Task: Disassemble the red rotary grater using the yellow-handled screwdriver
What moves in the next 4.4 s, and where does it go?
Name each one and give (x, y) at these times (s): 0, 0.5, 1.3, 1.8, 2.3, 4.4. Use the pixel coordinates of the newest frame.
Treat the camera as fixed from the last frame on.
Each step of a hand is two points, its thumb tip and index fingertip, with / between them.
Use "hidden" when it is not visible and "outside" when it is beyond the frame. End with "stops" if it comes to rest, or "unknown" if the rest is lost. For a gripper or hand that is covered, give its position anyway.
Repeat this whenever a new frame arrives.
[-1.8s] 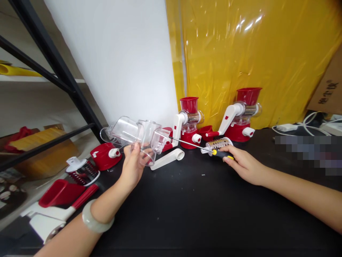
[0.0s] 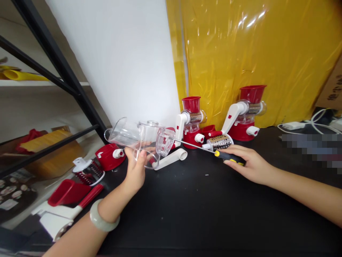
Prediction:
clear plastic grater housing: (144, 141) (144, 140) (143, 140) (145, 141) (143, 140) (165, 133)
yellow and black handled screwdriver: (214, 153) (213, 153) (212, 152) (215, 153) (214, 150) (205, 179)
left hand: (144, 150)/(137, 152) (144, 149)/(138, 152) (143, 149)/(137, 153) (144, 150)/(138, 153) (142, 149)/(137, 153) (162, 144)/(153, 137)
right hand: (226, 161)/(219, 154) (228, 160)/(219, 155) (226, 160)/(218, 153) (224, 161)/(224, 153) (226, 159)/(222, 152) (221, 182)/(211, 177)

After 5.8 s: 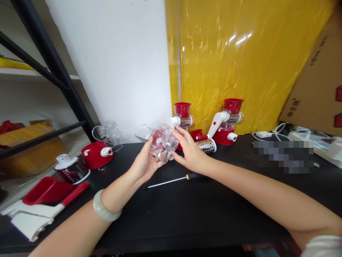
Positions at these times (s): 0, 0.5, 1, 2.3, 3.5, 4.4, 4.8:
clear plastic grater housing: (159, 140) (160, 142) (160, 141) (162, 142) (161, 141) (163, 141) (145, 135)
left hand: (154, 137)/(163, 142) (154, 139)/(164, 143) (159, 139)/(165, 144) (159, 139)/(167, 144) (161, 141)/(166, 143) (164, 142)/(163, 149) (156, 147)/(142, 141)
right hand: (173, 152)/(170, 130) (174, 151)/(171, 130) (176, 152)/(173, 130) (177, 153)/(179, 129) (177, 153)/(174, 131) (185, 150)/(181, 129) (186, 142)/(184, 130)

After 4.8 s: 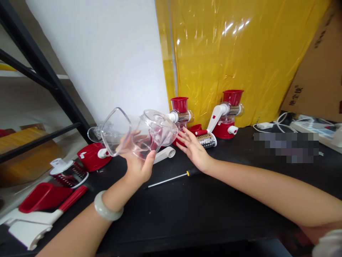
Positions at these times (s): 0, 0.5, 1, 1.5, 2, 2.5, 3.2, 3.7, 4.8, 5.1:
clear plastic grater housing: (140, 133) (157, 135) (156, 135) (156, 139) (162, 142) stops
left hand: (153, 145)/(138, 139) (149, 138)/(144, 133) (147, 136)/(145, 137) (142, 134)/(155, 138) (152, 137)/(169, 143) (151, 137)/(168, 142) (151, 138)/(166, 144) (151, 139)/(166, 144) (149, 138)/(165, 143) (148, 137)/(163, 140)
right hand: (184, 138)/(182, 126) (178, 141)/(172, 141) (174, 149)/(171, 140) (177, 156)/(173, 134) (178, 157)/(176, 128) (178, 155)/(173, 128) (184, 137)/(180, 140) (186, 135)/(184, 136) (191, 133)/(184, 139) (190, 135)/(184, 141)

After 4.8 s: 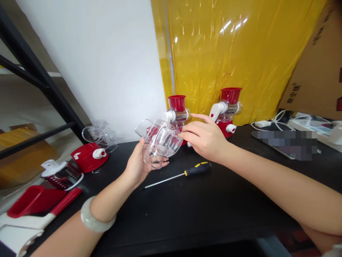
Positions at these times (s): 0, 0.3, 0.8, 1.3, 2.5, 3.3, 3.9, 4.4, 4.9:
clear plastic grater housing: (159, 141) (159, 140) (142, 137) (151, 134) (152, 135) (152, 137) (152, 139) (153, 140) (145, 137)
left hand: (145, 138)/(161, 143) (144, 136)/(160, 140) (136, 141)/(130, 136) unknown
right hand: (188, 132)/(181, 138) (187, 134)/(181, 141) (187, 128)/(175, 126) (173, 145)/(172, 139) (173, 151)/(178, 142) (172, 145)/(180, 143) (172, 143)/(178, 146) (173, 142)/(177, 147) (188, 131)/(173, 144)

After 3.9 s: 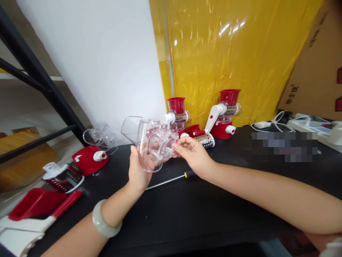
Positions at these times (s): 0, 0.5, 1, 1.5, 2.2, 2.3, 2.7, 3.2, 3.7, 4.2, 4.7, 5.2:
clear plastic grater housing: (152, 141) (153, 142) (145, 139) (153, 142) (159, 146) (160, 150) (161, 153) (163, 152) (161, 148) (158, 146) stops
left hand: (133, 142)/(153, 142) (133, 144)/(155, 140) (135, 155)/(144, 143) (155, 162)/(147, 144) (154, 162)/(138, 122) (156, 168)/(148, 127) (165, 163)/(170, 142) (165, 160)/(170, 143) (163, 157)/(170, 142) (162, 156)/(171, 142) (162, 157)/(175, 144) (162, 156)/(173, 141)
right hand: (171, 145)/(177, 148) (172, 144)/(176, 149) (187, 133)/(172, 146) (184, 131)/(169, 139) (178, 146)/(186, 138) (175, 153)/(185, 139) (169, 160)/(180, 145) (172, 145)/(182, 145) (167, 155)/(181, 143) (170, 148)/(181, 142) (174, 153)/(181, 141) (171, 147)/(180, 140)

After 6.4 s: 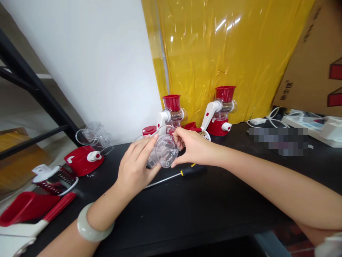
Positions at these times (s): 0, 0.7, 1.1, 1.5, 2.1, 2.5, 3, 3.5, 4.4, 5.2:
clear plastic grater housing: (159, 149) (159, 153) (138, 139) (147, 142) (152, 137) (148, 134) stops
left hand: (161, 159)/(158, 137) (160, 163)/(158, 136) (151, 156)/(167, 145) (153, 159)/(172, 154) (163, 160)/(154, 138) (155, 147)/(149, 143) (154, 147)/(151, 144) (157, 148)/(151, 146) (158, 148)/(153, 146) (152, 144)/(153, 147)
right hand: (169, 170)/(178, 144) (173, 169)/(155, 136) (171, 176)/(155, 135) (160, 168)/(169, 139) (179, 133)/(160, 150) (167, 155)/(168, 136) (165, 155)/(169, 133) (165, 155)/(170, 131) (168, 155)/(172, 131) (170, 149)/(170, 136)

